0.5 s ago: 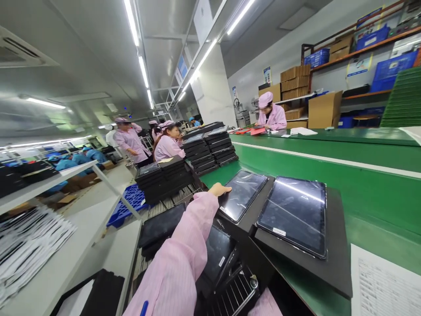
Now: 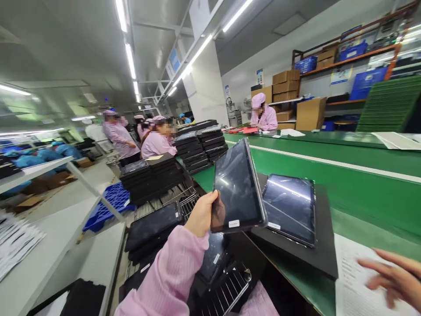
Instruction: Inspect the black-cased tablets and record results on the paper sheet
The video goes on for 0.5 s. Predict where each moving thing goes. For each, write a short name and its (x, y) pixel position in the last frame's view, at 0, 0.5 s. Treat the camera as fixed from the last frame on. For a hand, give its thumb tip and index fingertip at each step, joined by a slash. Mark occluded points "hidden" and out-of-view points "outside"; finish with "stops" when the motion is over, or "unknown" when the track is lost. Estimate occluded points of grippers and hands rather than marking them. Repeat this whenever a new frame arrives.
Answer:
black-cased tablet with white label: (237, 189) (271, 206)
left hand: (219, 191)/(218, 194) (245, 196)/(246, 202)

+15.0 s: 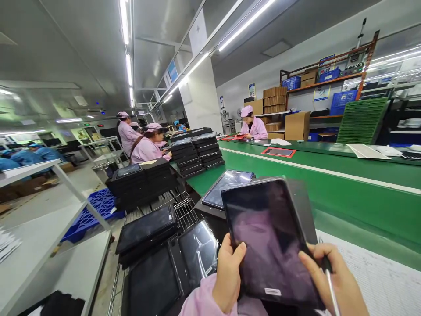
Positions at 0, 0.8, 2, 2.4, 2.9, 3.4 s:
black-cased tablet with white label: (270, 241) (352, 250) outside outside (402, 228) (268, 199)
clear pen with black grip: (330, 281) outside hidden hidden hidden outside
left hand: (247, 242)/(244, 234) (332, 228)/(326, 219) (369, 291)/(356, 287) (374, 281)/(365, 278) (328, 204)/(323, 204) (261, 183)/(264, 182)
right hand: (299, 253)/(312, 266) (381, 263)/(404, 275) outside outside outside outside

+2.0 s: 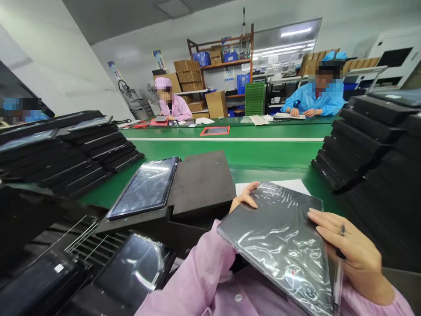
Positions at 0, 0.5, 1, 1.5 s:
black-cased tablet with white label: (283, 241) (283, 244) (264, 162) (194, 178)
clear pen with black grip: (339, 268) (345, 271) (363, 208) (311, 191)
left hand: (257, 210)/(255, 211) (256, 203)/(256, 203) (227, 163)/(225, 164) (182, 165)/(186, 163)
right hand: (320, 232)/(312, 231) (327, 238)/(321, 239) (325, 191)/(331, 189) (289, 178)/(284, 185)

